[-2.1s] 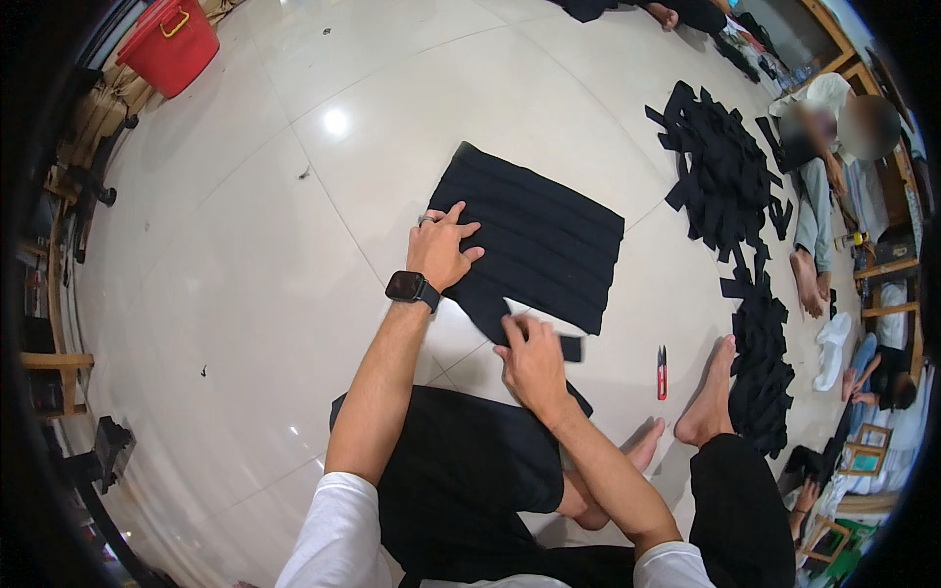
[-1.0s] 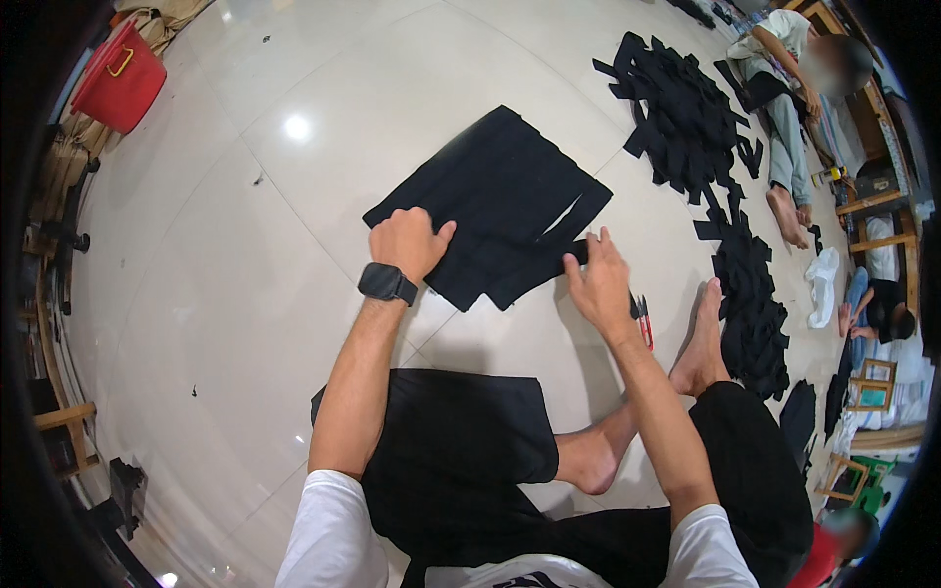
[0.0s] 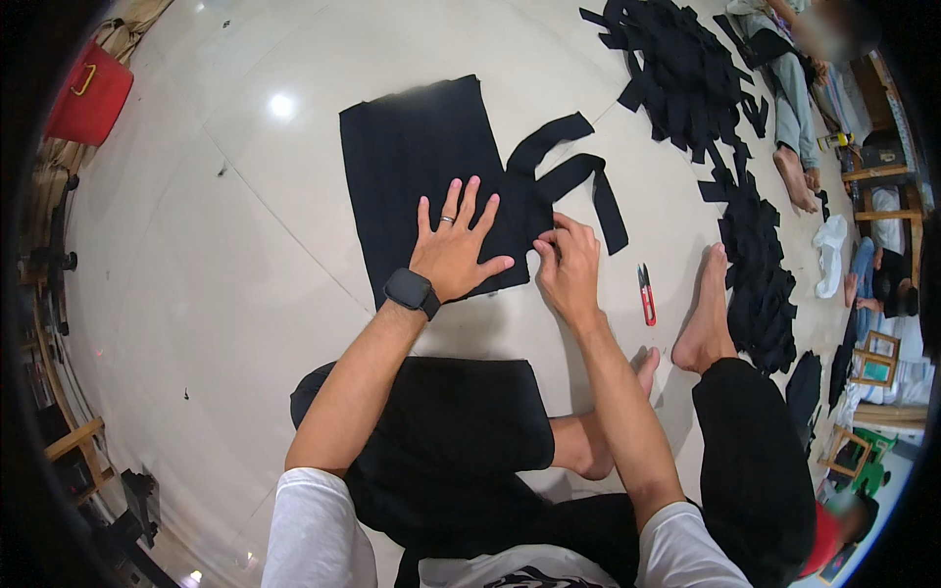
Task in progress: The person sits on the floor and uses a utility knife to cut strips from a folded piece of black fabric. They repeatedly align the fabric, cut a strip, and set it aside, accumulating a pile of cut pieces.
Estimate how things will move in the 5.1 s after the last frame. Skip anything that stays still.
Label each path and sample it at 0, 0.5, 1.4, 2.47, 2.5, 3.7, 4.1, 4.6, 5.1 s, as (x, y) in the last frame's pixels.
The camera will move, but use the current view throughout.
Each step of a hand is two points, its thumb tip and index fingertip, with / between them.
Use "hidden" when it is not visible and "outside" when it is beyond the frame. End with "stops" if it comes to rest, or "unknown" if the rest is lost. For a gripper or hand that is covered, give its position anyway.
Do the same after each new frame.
black fabric panel: (423, 184) (418, 185) (425, 229) (430, 236) (430, 234) (436, 236) (435, 234) (451, 231) (458, 198)
forked black fabric strip: (538, 188) (534, 192) (537, 202) (546, 201) (546, 198) (540, 227) (534, 224) (555, 227) (555, 215)
left hand: (509, 262)/(493, 198) (513, 266)/(491, 199) (498, 237)/(502, 197) (506, 238)/(496, 193) (506, 237)/(496, 192) (524, 247)/(497, 192) (526, 250)/(502, 197) (549, 327)/(556, 282) (543, 270)/(519, 265)
right hand: (542, 245)/(546, 238) (553, 246)/(555, 240) (535, 212)/(541, 215) (528, 219)/(524, 209) (528, 219)/(524, 210) (545, 200)/(538, 198) (534, 187)/(533, 188) (534, 183)/(536, 188) (553, 185)/(554, 190)

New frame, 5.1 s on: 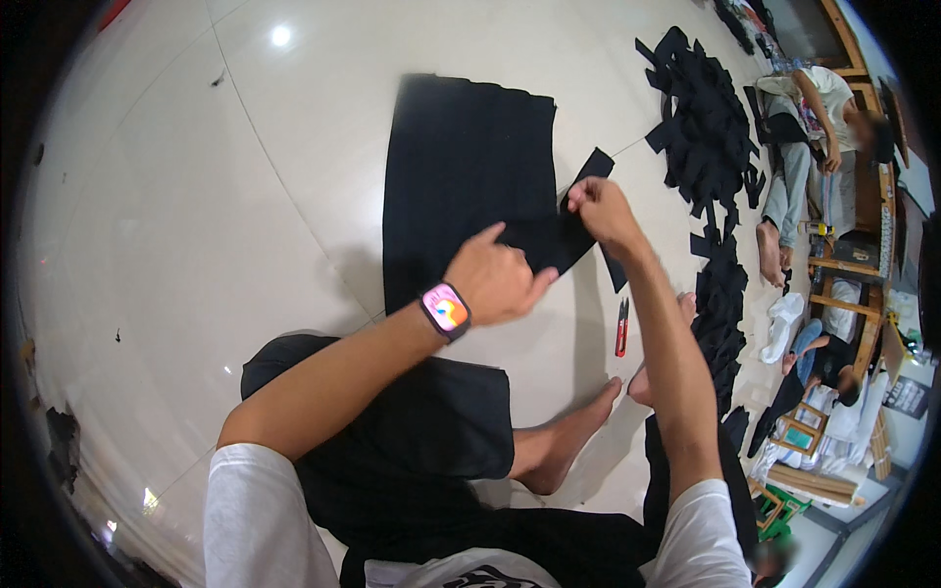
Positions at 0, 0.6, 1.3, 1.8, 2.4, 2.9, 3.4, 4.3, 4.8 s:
black fabric panel: (468, 184) (430, 139) (473, 192) (462, 200) (451, 201) (446, 196) stops
forked black fabric strip: (573, 232) (510, 259) (516, 320) (496, 332) (455, 346) (455, 346) (455, 346) (459, 347) (437, 361)
left hand: (543, 283)/(515, 270) (462, 256)/(476, 164) (442, 313)/(477, 214) (398, 308)/(435, 212) (412, 296)/(417, 218) unknown
right hand: (565, 199)/(562, 203) (513, 231)/(507, 226) (517, 249)/(510, 257) (495, 284)/(496, 276) (450, 261)/(444, 272) (457, 271)/(458, 287) (556, 262)/(555, 270) (436, 345)/(430, 310) (615, 259)/(606, 260)

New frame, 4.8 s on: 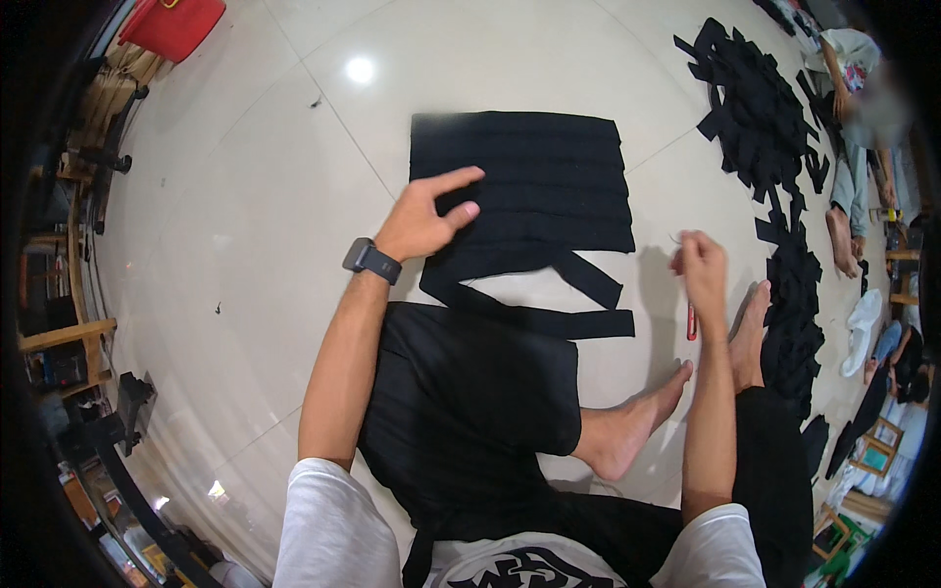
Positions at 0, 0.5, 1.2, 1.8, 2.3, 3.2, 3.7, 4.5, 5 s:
black fabric panel: (520, 181) (520, 172) (451, 157) (462, 187) stops
forked black fabric strip: (493, 291) (493, 291) (595, 212) (597, 237) (583, 229) (571, 222) stops
red thread snips: (691, 319) (691, 319) (691, 319) (697, 300) (607, 271) (568, 249) (567, 246) (566, 238) (563, 238)
left hand: (474, 212)/(480, 172) (530, 237)/(557, 206) (534, 195)/(475, 134) (562, 212)/(557, 187) (579, 240)/(582, 231) (588, 229)/(591, 220) stops
right hand: (680, 240)/(674, 244) (616, 263)/(619, 237) (573, 278)/(575, 247) (682, 300)/(699, 297) (620, 270)/(612, 288) (582, 252)/(584, 275) (585, 250)/(587, 274) (580, 244)/(581, 266) (579, 240)/(580, 262)

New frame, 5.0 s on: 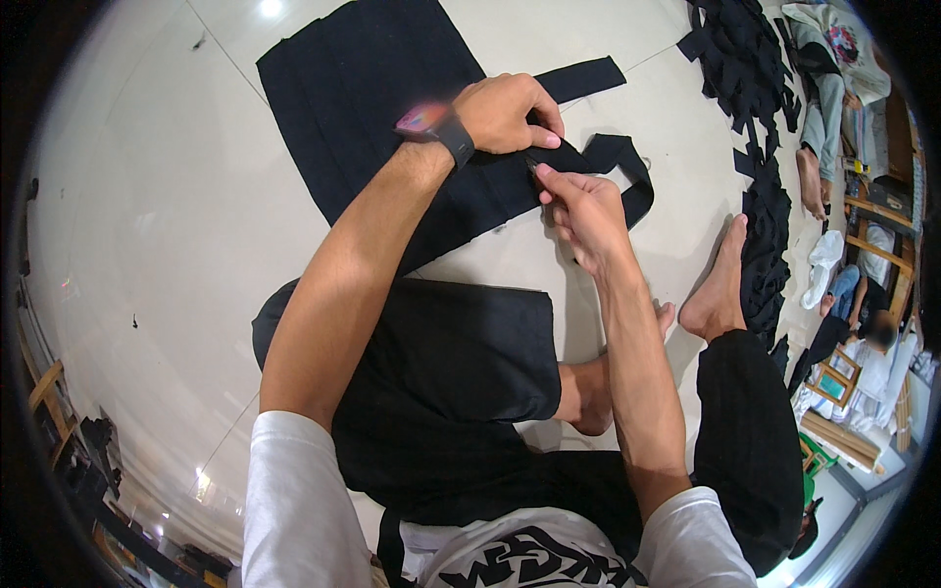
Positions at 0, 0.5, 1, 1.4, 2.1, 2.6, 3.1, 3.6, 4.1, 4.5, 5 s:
forked black fabric strip: (562, 158) (561, 155) (562, 153) (561, 151) (559, 145) (549, 140) (548, 139) (549, 135) stops
red thread snips: (541, 178) (537, 177) (537, 173) (530, 165) (525, 161) (531, 170) (524, 162) (516, 149) (514, 148) (522, 163) (520, 162)
right hand: (540, 168)/(543, 194) (538, 169)/(542, 194) (543, 168)/(544, 195) (534, 159)/(535, 186) (535, 152)/(533, 180) (540, 159)/(533, 184) (532, 155)/(528, 177) (529, 145)/(526, 166) stops

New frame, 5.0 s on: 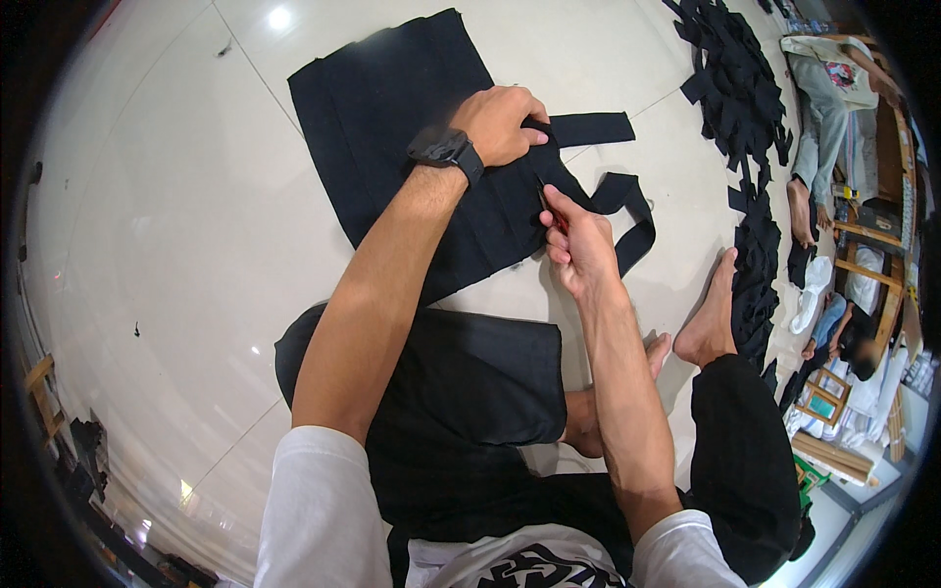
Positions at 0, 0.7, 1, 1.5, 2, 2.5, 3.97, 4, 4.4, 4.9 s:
forked black fabric strip: (560, 171) (560, 170) (559, 165) (556, 158) (552, 151) (552, 147) (554, 149) (553, 151) (552, 144) (555, 143)
red thread snips: (551, 209) (550, 202) (541, 184) (539, 175) (537, 169) (535, 161) (536, 170) (535, 172) (530, 153) (530, 149)
left hand: (542, 138)/(538, 121) (540, 136)/(539, 117) (537, 132)/(539, 115) (531, 124)/(539, 108) (533, 122)/(535, 108) stops
right hand: (550, 189)/(546, 204) (547, 182)/(545, 197) (542, 175)/(540, 190) (540, 168)/(538, 184) (540, 160)/(536, 176) (538, 151)/(535, 168) (540, 157)/(534, 170) (540, 158)/(534, 171) (535, 146)/(529, 161) (532, 139)/(530, 158)

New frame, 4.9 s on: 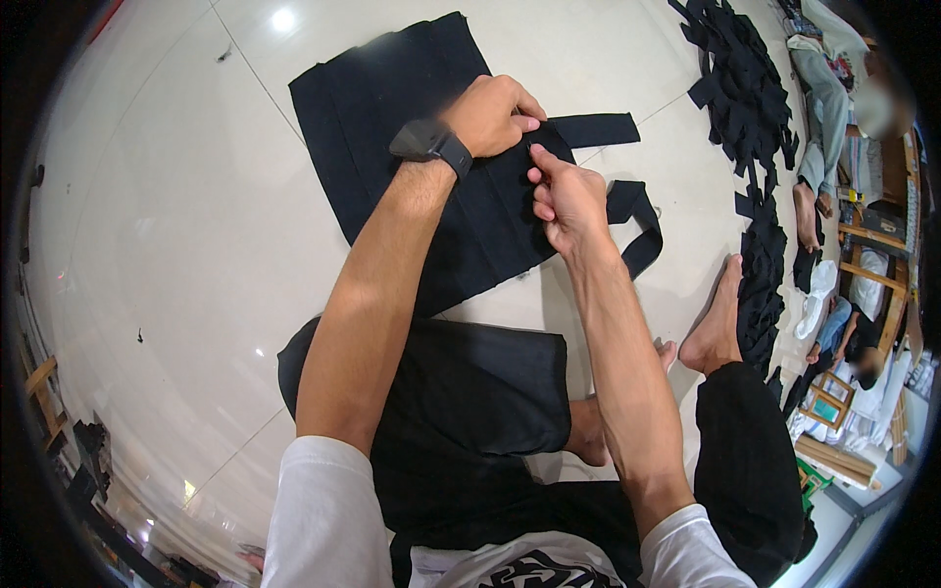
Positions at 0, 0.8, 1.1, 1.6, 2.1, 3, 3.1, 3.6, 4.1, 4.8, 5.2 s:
black fabric panel: (407, 146) (433, 158) (433, 158) (433, 158) (433, 158) (433, 158) (433, 158) (441, 150) (423, 158) (429, 153) (435, 147)
forked black fabric strip: (560, 150) (614, 203) (717, 233) (851, 356) (848, 419) (869, 314) hidden hidden hidden hidden hidden
red thread snips: (535, 157) (680, 275) stops
left hand: (536, 122)/(541, 115) (597, 145)/(614, 127) (731, 241)/(726, 128) (833, 381)/(846, 317) (843, 427)/(865, 371) (576, 212)/(559, 159) (524, 194)/(503, 144) (521, 221)/(494, 133) (411, 107)/(380, 74) (331, 107)/(313, 114) (331, 90)/(316, 100)
right hand: (537, 146)/(535, 165) (694, 221)/(682, 222) (742, 205)/(726, 204) (875, 351)/(861, 333) (878, 410)/(868, 391) (900, 326)/(895, 317) (871, 333)/(868, 328) (761, 326)/(765, 303) (514, 175)/(522, 166) (488, 109)/(490, 93) (502, 85)/(505, 63)

